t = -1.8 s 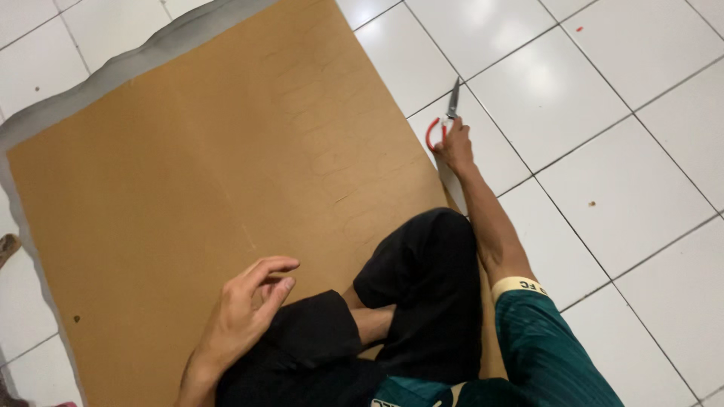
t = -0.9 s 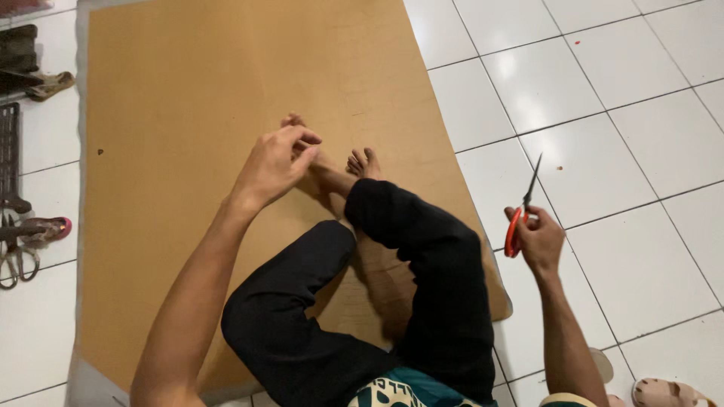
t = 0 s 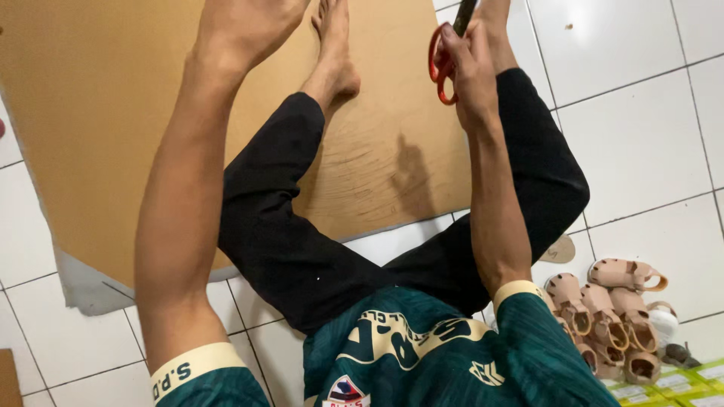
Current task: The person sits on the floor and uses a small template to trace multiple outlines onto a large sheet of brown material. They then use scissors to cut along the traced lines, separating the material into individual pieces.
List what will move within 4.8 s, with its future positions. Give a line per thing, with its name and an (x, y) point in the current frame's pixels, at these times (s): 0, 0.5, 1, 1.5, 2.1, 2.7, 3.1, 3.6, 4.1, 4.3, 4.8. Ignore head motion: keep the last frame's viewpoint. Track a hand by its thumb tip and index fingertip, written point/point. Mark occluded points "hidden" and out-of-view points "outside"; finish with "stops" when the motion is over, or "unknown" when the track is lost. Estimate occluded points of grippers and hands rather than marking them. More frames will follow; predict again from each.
red-handled scissors: (455, 43) (471, 134) (444, 138) (380, 207) (357, 219) (326, 193) (330, 191) (328, 192) (333, 194) stops
right hand: (451, 33)/(451, 38) (483, 130)/(451, 122) (460, 129)/(429, 133) (367, 208)/(370, 207) (362, 235)/(371, 204) (370, 173)/(385, 151) (351, 155)/(368, 130) (341, 109)/(356, 81) (329, 67)/(340, 27) (328, 55)/(337, 23) (315, 23)/outside

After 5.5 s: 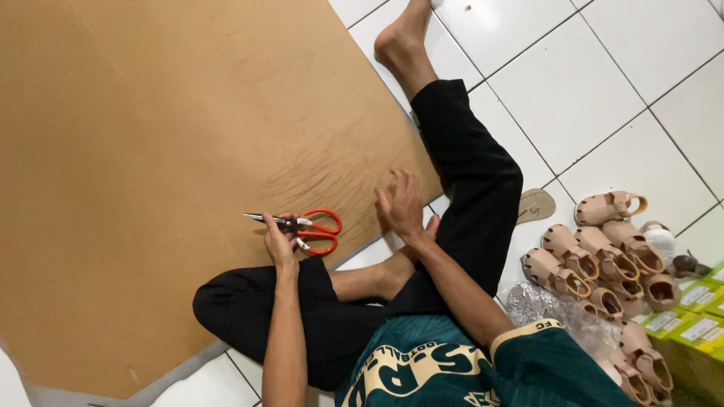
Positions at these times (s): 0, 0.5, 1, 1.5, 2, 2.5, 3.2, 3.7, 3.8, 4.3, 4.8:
red-handled scissors: (297, 226) (300, 223) (304, 226) (306, 228) (311, 226) (301, 217) (308, 213) stops
left hand: (264, 216)/(289, 217) (270, 213)/(293, 215) (277, 215)/(298, 217) (282, 218)/(302, 221) (298, 215)/(306, 218) (291, 204)/(295, 200) (300, 198)/(303, 195) stops
right hand: (378, 194)/(392, 173) (348, 155)/(360, 129) (328, 118)/(333, 93) (306, 77)/(307, 56) (292, 71)/(287, 43) (328, 163)/(331, 134) (198, 132)/(194, 68) (200, 128)/(198, 59) (196, 126)/(193, 56) (183, 116)/(181, 39) (232, 127)/(227, 89)

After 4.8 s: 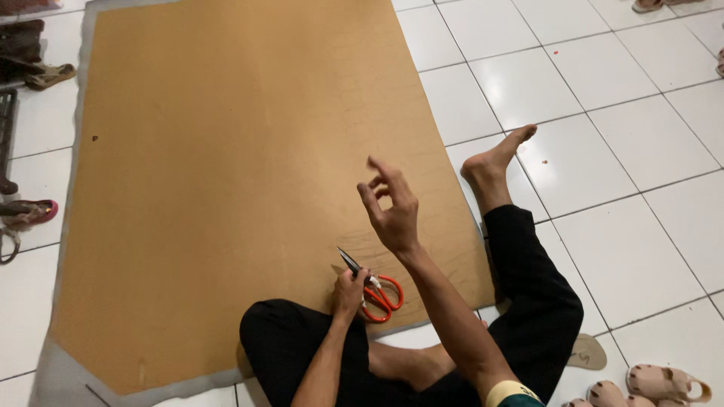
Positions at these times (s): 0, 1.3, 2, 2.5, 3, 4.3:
red-handled scissors: (366, 282) (422, 308) (437, 326) (430, 332) (461, 305) (539, 284)
large brown sheet material with gray backing: (262, 158) (262, 158) (262, 158) (262, 158) (262, 158) (299, 202)
left hand: (366, 265)/(368, 267) (347, 315)/(353, 320) (356, 328)/(355, 326) (358, 321)/(359, 322) (407, 327)/(407, 324) (508, 303)/(507, 274)
right hand: (361, 193)/(372, 167) (443, 300)/(405, 308) (452, 319)/(416, 323) (438, 321)/(412, 323) (439, 301)/(452, 298) (515, 280)/(524, 276)

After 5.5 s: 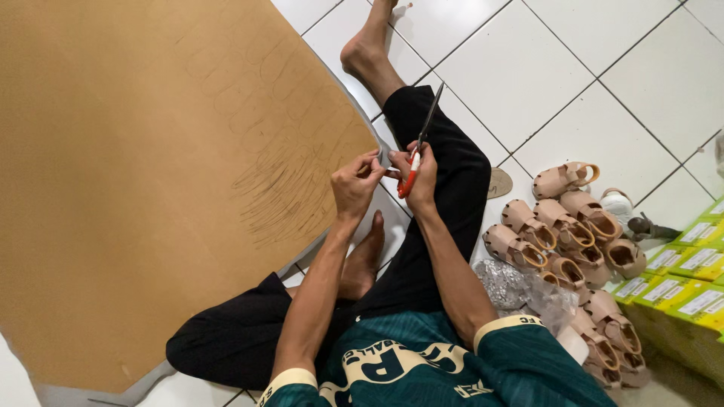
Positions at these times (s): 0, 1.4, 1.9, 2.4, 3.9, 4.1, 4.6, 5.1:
red-handled scissors: (419, 147) (403, 164) (389, 169) (393, 175) (397, 174) (395, 171) (390, 165) (386, 162)
large brown sheet material with gray backing: (153, 153) (148, 169) (133, 181) (139, 172) (141, 140) (150, 150) (141, 136) (144, 137)
left hand: (378, 161)/(377, 155) (343, 216)/(332, 189) (336, 209)/(329, 185) (345, 200)/(337, 185) (363, 188)/(355, 181) (367, 186)/(356, 166) (345, 165)/(344, 162) (353, 192)/(346, 170)
right hand: (393, 152)/(407, 146) (376, 171)/(391, 164) (360, 175)/(371, 163) (361, 189)/(374, 174) (375, 174)/(389, 171) (375, 171)/(388, 168) (368, 164)/(383, 166) (374, 161)/(382, 161)

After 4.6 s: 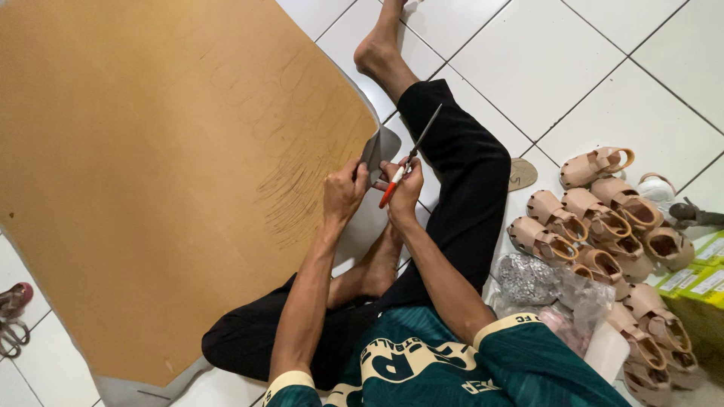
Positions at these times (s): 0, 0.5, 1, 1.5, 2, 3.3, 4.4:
red-handled scissors: (407, 162) (403, 159) (429, 122) (336, 111) (158, 88) (202, 308) (116, 179)
large brown sheet material with gray backing: (170, 147) (173, 149) (187, 195) (84, 202) (10, 130) (140, 213) (166, 257)
left hand: (362, 164)/(362, 161) (372, 191)/(364, 169) (284, 263)/(278, 244) (87, 307)/(85, 309) outside (132, 394)/(127, 395) (174, 257)/(199, 225)
right hand: (385, 162)/(401, 163) (391, 158)/(400, 158) (404, 129)/(418, 121) outside (116, 89)/(134, 86) (195, 324)/(201, 315) (136, 204)/(124, 195)

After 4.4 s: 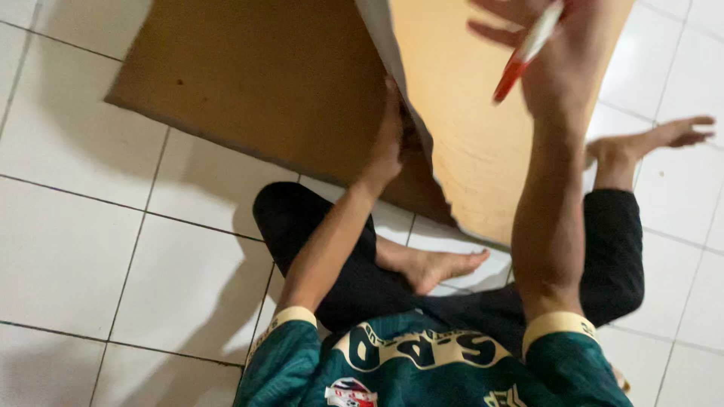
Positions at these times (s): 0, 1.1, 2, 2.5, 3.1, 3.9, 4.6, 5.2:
red-handled scissors: (541, 32) outside (471, 261) (449, 272) (442, 256) (442, 280) (430, 249) (439, 236)
large brown sheet material with gray backing: (396, 90) (418, 73) (393, 87) (390, 86) (391, 91) (396, 86) (387, 89) (388, 82)
left hand: (387, 93)/(407, 91) (448, 208)/(444, 183) (417, 198)/(419, 196) (413, 205)/(412, 199) (416, 208)/(417, 202) stops
right hand: (504, 59)/(512, 43) (657, 115)/(685, 100) (500, 265)/(446, 241) (457, 271)/(434, 268) (434, 259)/(450, 257) (442, 280)/(428, 291) (429, 243)/(419, 252) (443, 229)/(424, 246)

